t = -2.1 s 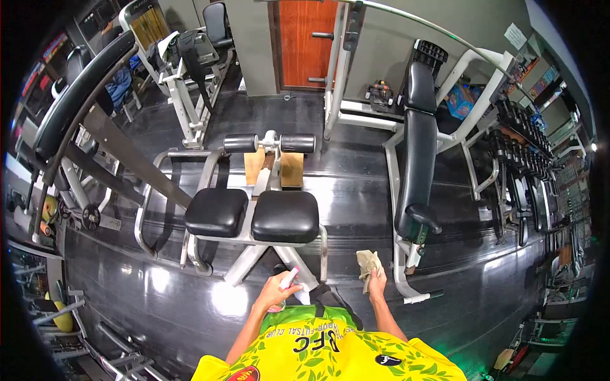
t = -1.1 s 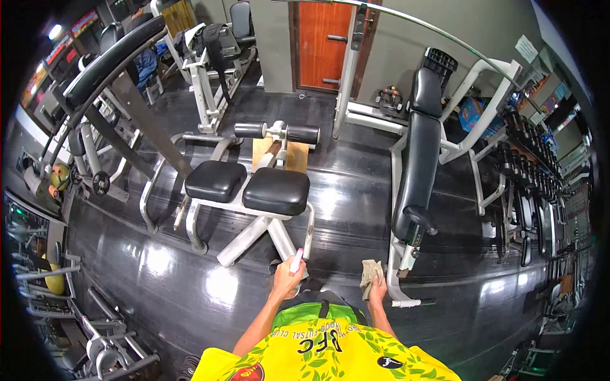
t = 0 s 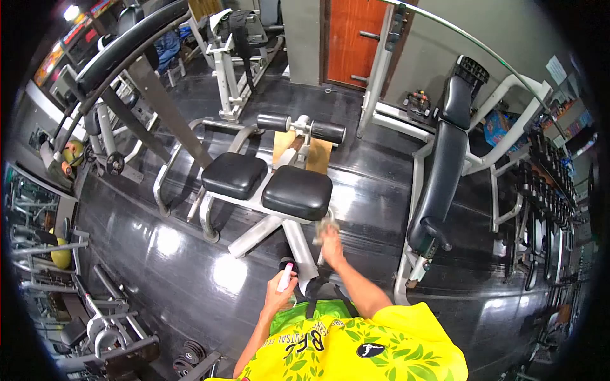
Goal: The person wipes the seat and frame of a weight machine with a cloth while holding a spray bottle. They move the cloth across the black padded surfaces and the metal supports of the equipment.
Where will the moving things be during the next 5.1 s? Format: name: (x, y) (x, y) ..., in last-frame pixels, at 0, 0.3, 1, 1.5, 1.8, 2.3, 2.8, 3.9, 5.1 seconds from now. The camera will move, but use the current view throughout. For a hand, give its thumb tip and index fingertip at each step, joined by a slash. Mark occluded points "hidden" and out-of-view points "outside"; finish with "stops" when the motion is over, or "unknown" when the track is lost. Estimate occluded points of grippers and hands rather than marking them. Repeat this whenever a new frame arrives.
beige cloth: (327, 224) (319, 270) (334, 215) (342, 228) (330, 219) (322, 247) (318, 258) (334, 212) (342, 211)
spray bottle with pink nozzle: (285, 282) (284, 278) (272, 273) (274, 263) (268, 270) (272, 273) (277, 272) (294, 255) (291, 242)
left hand: (297, 280)/(294, 275) (295, 276)/(294, 271) (284, 271)/(283, 265) (285, 263)/(285, 258) (280, 270)/(280, 265) (283, 273)/(282, 268) (288, 272)/(288, 268) (308, 261)/(308, 246) (302, 249)/(304, 231)
right hand: (326, 244)/(321, 232) (330, 271)/(325, 266) (332, 228)/(336, 216) (349, 242)/(348, 228) (330, 225)/(323, 222) (313, 258)/(316, 258) (332, 254)/(324, 248) (334, 210)/(332, 205) (341, 219)/(344, 212)

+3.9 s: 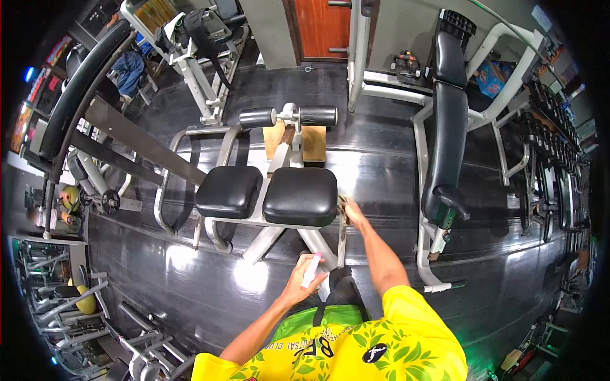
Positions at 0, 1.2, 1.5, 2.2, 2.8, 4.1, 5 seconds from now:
beige cloth: (343, 205) (352, 205) (342, 218) (343, 207) (338, 253) (339, 252) (342, 245)
spray bottle with pink nozzle: (311, 273) (305, 260) (295, 250) (281, 238) (267, 244) (274, 300) (275, 291)
left hand: (328, 277)/(324, 261) (319, 265)/(317, 246) (308, 257)/(306, 238) (292, 247)/(296, 230) (279, 250)/(282, 239) (288, 307)/(283, 287) (289, 296)/(289, 283)
right hand: (343, 203)/(339, 198) (352, 214)/(354, 206) (343, 244)/(338, 227) (340, 219)/(339, 210) (343, 273)/(333, 261) (330, 264)/(332, 257) (337, 265)/(338, 250)

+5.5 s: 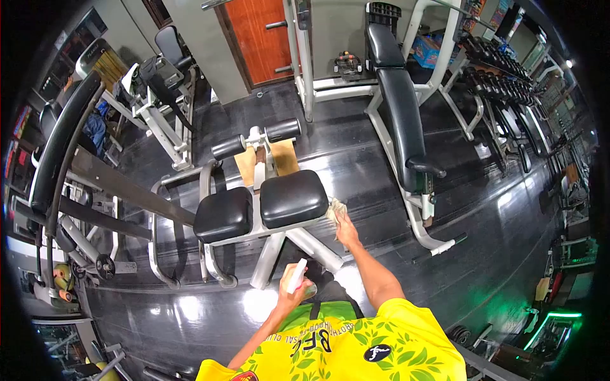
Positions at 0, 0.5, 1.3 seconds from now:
beige cloth: (336, 211) (351, 246) (350, 256)
spray bottle with pink nozzle: (298, 278) (310, 283) (349, 309)
left hand: (312, 283)/(306, 269) (326, 290)/(315, 270) (360, 320)/(367, 305)
right hand: (339, 226)/(336, 210) (360, 251)/(355, 243) (358, 267)/(346, 267)

